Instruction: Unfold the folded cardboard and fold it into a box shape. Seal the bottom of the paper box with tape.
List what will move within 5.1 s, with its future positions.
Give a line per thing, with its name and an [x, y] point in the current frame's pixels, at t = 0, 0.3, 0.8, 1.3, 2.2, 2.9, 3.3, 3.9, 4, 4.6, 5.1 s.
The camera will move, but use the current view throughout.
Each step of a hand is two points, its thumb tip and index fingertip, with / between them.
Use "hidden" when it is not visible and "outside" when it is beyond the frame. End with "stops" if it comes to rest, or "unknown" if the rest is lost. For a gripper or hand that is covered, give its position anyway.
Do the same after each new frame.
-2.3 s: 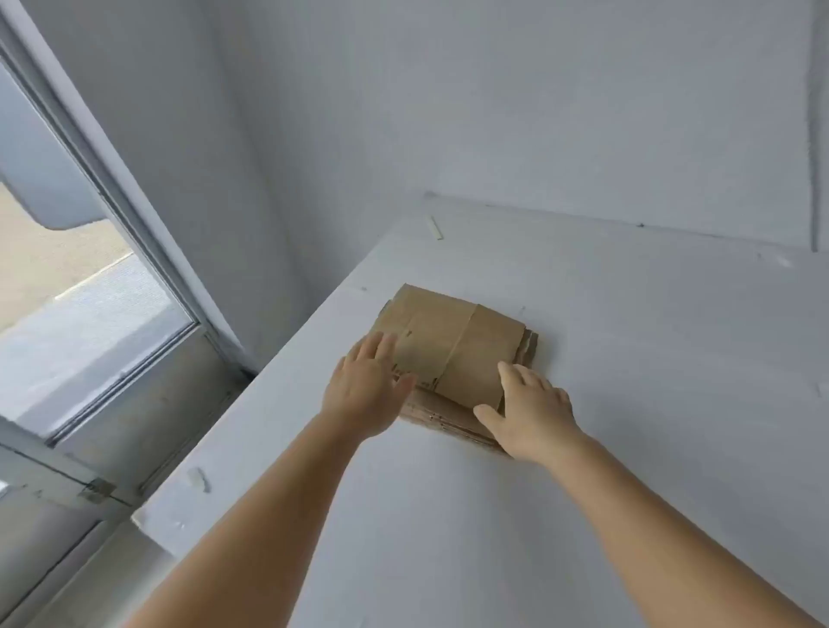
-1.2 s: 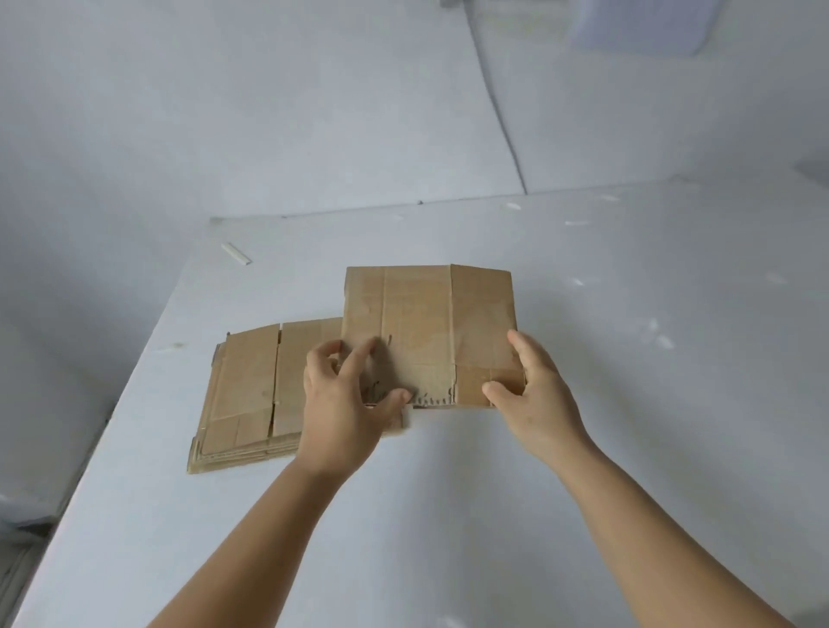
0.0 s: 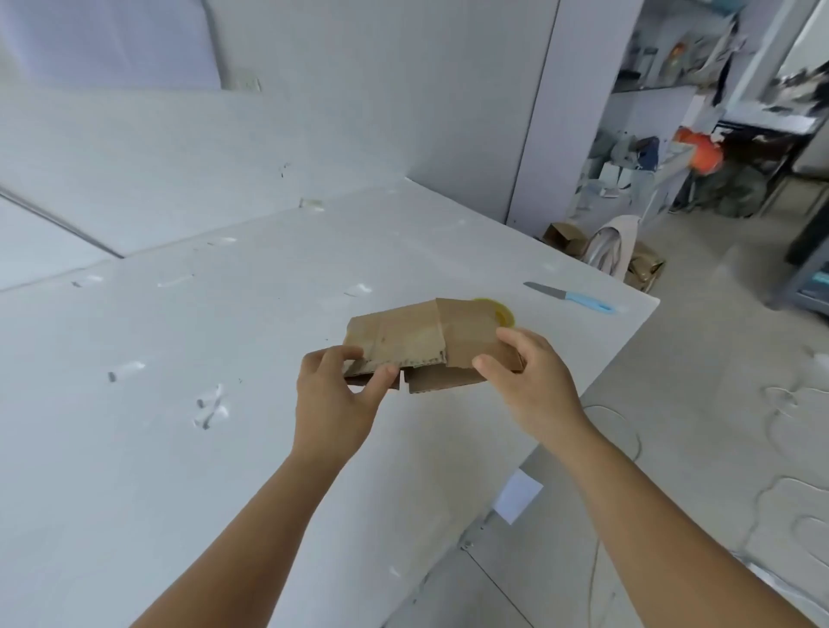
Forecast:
small brown cardboard box: [425, 342] [441, 291] [410, 268] [419, 297] [429, 324] [432, 323] [434, 322] [453, 322] stops
yellow tape roll: [499, 312] [499, 312] [499, 312] [499, 312] [499, 312] [483, 317] [482, 302] [445, 240] [432, 241] [429, 242] [441, 246]
left hand: [393, 367]/[363, 349] [402, 305]/[385, 286] [381, 275]/[365, 260] [400, 304]/[407, 292] [401, 317]/[387, 279] [433, 318]/[418, 290] [437, 319]/[423, 291] [451, 315]/[432, 285] [448, 298]/[418, 273] [446, 263]/[422, 243] [443, 265]/[410, 224]
right hand: [478, 354]/[494, 324] [485, 290]/[497, 263] [459, 249]/[447, 248] [441, 283]/[434, 273] [442, 300]/[427, 279] [477, 322]/[461, 293] [497, 311]/[491, 312] [460, 254]/[454, 241] [455, 266]/[444, 254] [452, 265]/[457, 219] [467, 241]/[457, 205]

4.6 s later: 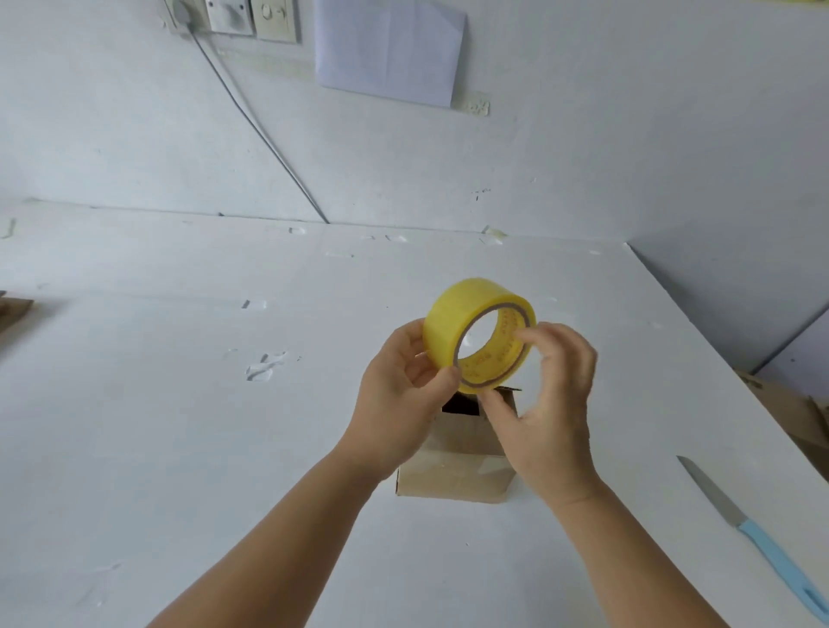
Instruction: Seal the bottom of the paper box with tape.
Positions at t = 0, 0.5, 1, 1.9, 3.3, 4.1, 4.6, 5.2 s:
yellow tape roll: [479, 334] [485, 344] [479, 341] [478, 348] [472, 344] [470, 356] [469, 381] [480, 373]
left hand: [462, 371]/[451, 332] [457, 371]/[437, 304] [442, 356]/[430, 328] [416, 350]/[422, 380] [418, 330]/[434, 336] [406, 338]/[405, 360] [407, 374]/[405, 396] [381, 387]/[392, 394]
right hand: [486, 378]/[514, 325] [514, 361]/[519, 308] [499, 376]/[519, 317] [487, 382]/[497, 333] [479, 382]/[497, 326] [477, 435]/[499, 390] [479, 415]/[507, 369] [503, 388]/[505, 363]

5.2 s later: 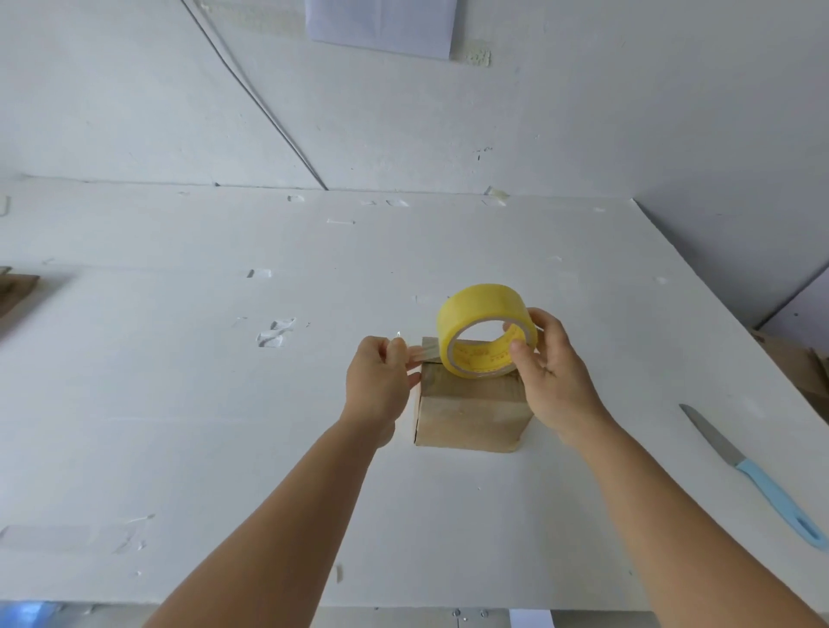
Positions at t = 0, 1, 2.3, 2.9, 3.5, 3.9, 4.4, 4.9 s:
small brown cardboard box: [471, 399] [471, 399] [477, 400] [481, 394] [481, 393] [486, 391] [466, 382] [458, 382]
yellow tape roll: [487, 331] [484, 337] [510, 334] [571, 349] [590, 375] [578, 382] [573, 382] [568, 399]
left hand: [392, 343]/[403, 350] [407, 375]/[404, 392] [482, 394]/[457, 322] [483, 397]/[460, 325] [479, 399]/[459, 329] [487, 392]/[469, 324] [551, 401]/[543, 327] [554, 399]/[534, 334]
right hand: [512, 339]/[514, 315] [506, 338]/[508, 305] [522, 333]/[525, 300] [575, 319]/[559, 298] [587, 361]/[569, 333] [574, 369]/[558, 343] [566, 365]/[550, 340] [557, 372]/[538, 364]

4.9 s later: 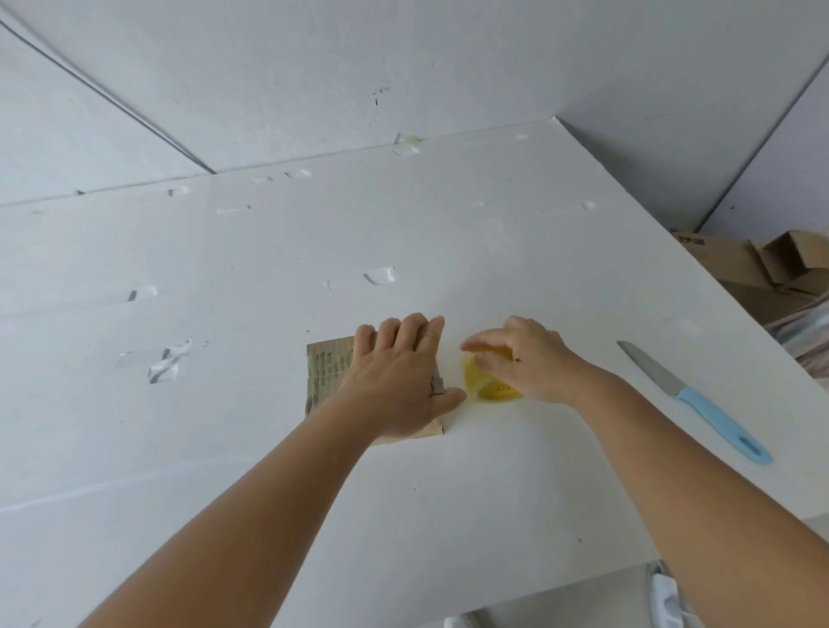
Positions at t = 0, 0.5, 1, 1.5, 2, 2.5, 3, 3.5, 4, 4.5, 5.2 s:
small brown cardboard box: [363, 386] [400, 411] [400, 411] [400, 411] [400, 411] [400, 411] [400, 411] [400, 411] [400, 410] [392, 404] [389, 409]
yellow tape roll: [492, 373] [496, 349] [509, 332] [517, 338] [518, 328] [518, 323] [518, 305] [521, 308] [496, 250] [382, 270] [358, 286]
knife with blue handle: [692, 399] [692, 399] [692, 399] [679, 401] [629, 382] [536, 406] [501, 396] [496, 444] stops
left hand: [470, 383]/[442, 310] [480, 345]/[489, 342] [481, 339]/[491, 340] [485, 341]/[499, 341] [483, 333]/[496, 328] [489, 328]/[495, 317] [492, 318]/[494, 306] [494, 328]/[496, 310] [483, 284]/[482, 274] [370, 315]/[368, 295] [360, 328]/[362, 314]
right hand: [475, 347]/[456, 340] [500, 316]/[488, 308] [535, 313]/[541, 280] [671, 411]/[686, 378] [624, 377]/[623, 330] [548, 396]/[510, 347] [522, 411]/[488, 369] [459, 349]/[454, 371] [457, 354]/[449, 368] [447, 360]/[446, 376] [393, 358]/[420, 331]

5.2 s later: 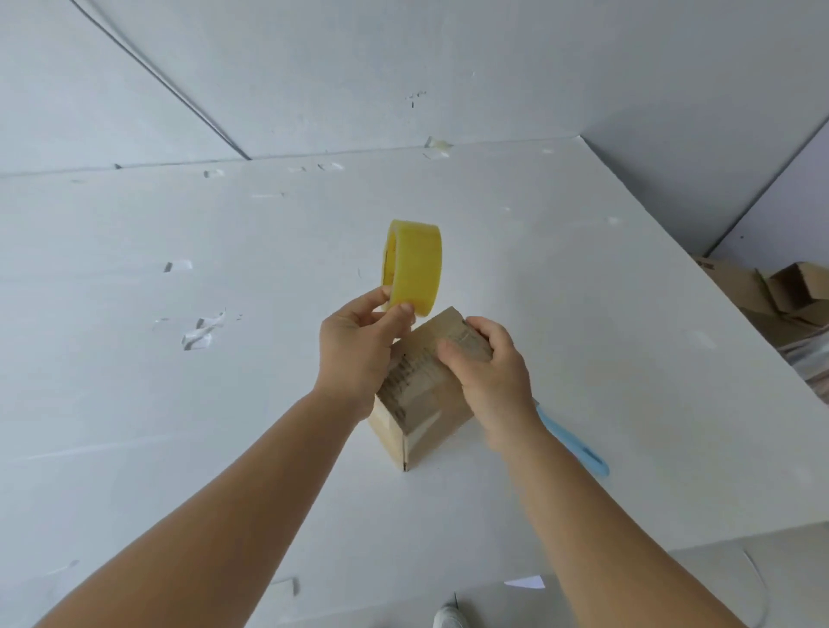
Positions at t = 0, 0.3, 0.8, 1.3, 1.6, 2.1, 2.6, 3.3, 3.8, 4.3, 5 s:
small brown cardboard box: [427, 386] [427, 397] [434, 405] [434, 405] [434, 405] [434, 405] [434, 405] [434, 405] [434, 405] [419, 402] [410, 413]
yellow tape roll: [412, 267] [395, 282] [423, 263] [458, 279] [478, 265] [515, 300] [530, 340] [521, 353] [507, 364] [501, 368] [479, 357]
left hand: [410, 306]/[412, 293] [400, 323]/[405, 309] [402, 297]/[414, 280] [417, 326]/[414, 326] [428, 311]/[427, 314] [383, 319]/[381, 325] [370, 328]/[370, 336] [373, 329]/[371, 347] [387, 327]/[379, 333] [399, 328]/[400, 345] [460, 356]/[448, 307]
right hand: [436, 338]/[459, 316] [414, 336]/[435, 317] [473, 232]/[446, 238] [500, 250]/[482, 229] [546, 229]/[506, 219] [519, 253]/[514, 253] [516, 310]/[514, 300] [506, 322]/[510, 321] [495, 337]/[497, 334] [495, 338]/[492, 334] [479, 314]/[470, 325]

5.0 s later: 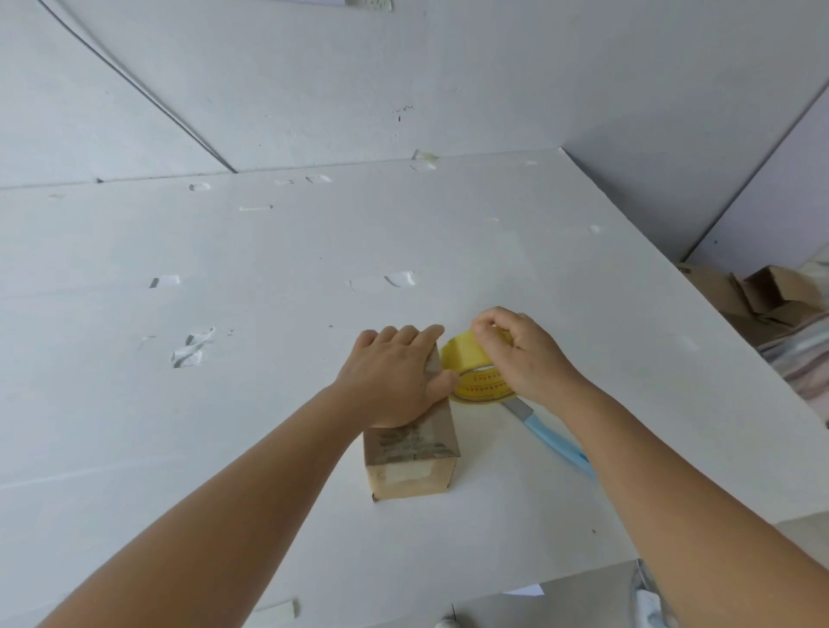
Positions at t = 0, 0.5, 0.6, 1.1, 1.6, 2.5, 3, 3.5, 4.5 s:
yellow tape roll: [477, 366] [488, 362] [491, 361] [494, 364] [496, 363] [518, 337] [518, 339] [520, 339] [514, 325]
knife with blue handle: [535, 423] [535, 423] [535, 423] [535, 423] [535, 423] [527, 419] [552, 436] [532, 412] [552, 443]
left hand: [458, 366]/[443, 317] [453, 366]/[436, 325] [470, 333]/[461, 311] [475, 351]/[486, 352] [482, 361]/[487, 349] [483, 353]/[494, 343] [485, 352]/[494, 341] [487, 353]/[498, 340] [488, 345]/[491, 329]
right hand: [475, 323]/[466, 334] [474, 325]/[469, 331] [479, 319]/[470, 327] [495, 320]/[500, 342] [477, 321]/[500, 347] [524, 420]/[517, 400] [554, 425]/[559, 439] [551, 405]/[530, 396] [455, 353]/[449, 367]

